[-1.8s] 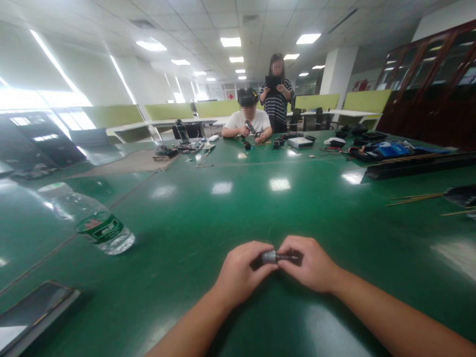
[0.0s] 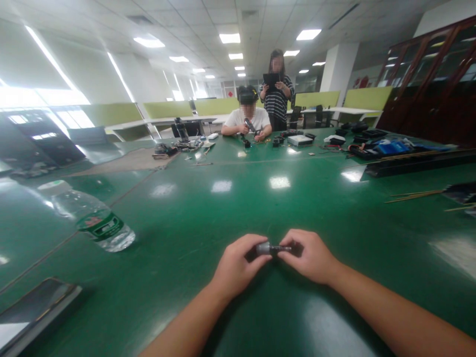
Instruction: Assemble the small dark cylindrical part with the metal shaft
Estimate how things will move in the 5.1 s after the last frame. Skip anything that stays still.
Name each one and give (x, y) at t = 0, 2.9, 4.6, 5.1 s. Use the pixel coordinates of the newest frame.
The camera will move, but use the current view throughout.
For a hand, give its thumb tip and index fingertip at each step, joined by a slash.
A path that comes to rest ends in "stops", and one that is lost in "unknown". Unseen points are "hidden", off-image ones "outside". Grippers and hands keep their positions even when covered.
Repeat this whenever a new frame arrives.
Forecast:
small dark cylindrical part with metal shaft: (264, 249) outside outside (119, 293)
left hand: (268, 257)/(268, 242) (196, 293)/(201, 281) unknown
right hand: (282, 254)/(283, 252) (281, 261)/(283, 259) (283, 264)/(283, 260) (282, 265)/(283, 261)

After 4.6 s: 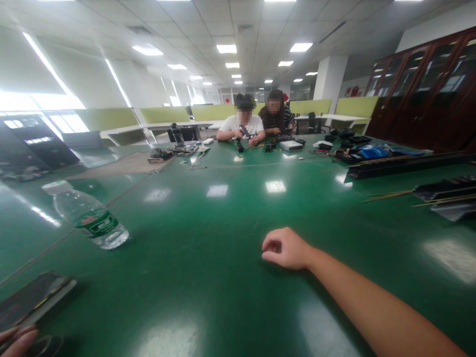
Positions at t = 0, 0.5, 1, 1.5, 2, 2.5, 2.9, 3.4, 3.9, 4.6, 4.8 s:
small dark cylindrical part with metal shaft: (45, 347) (116, 277) (155, 238) (254, 250) (251, 247) (253, 244) (253, 243) (252, 244) stops
right hand: (264, 257)/(265, 254) (264, 258)/(265, 255) (264, 258)/(265, 255) (267, 256)/(268, 253) (268, 264)/(265, 258) (267, 263)/(263, 257) (267, 263)/(263, 256) (268, 254)/(264, 249) (272, 250)/(260, 238) (264, 253)/(261, 245) (262, 251)/(262, 250)

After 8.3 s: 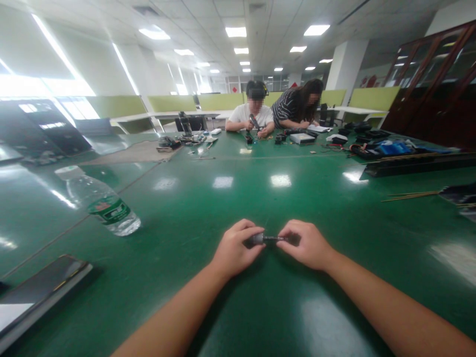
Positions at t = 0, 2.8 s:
small dark cylindrical part with metal shaft: (259, 239) (42, 354)
left hand: (262, 244)/(266, 232) (210, 247)/(212, 240)

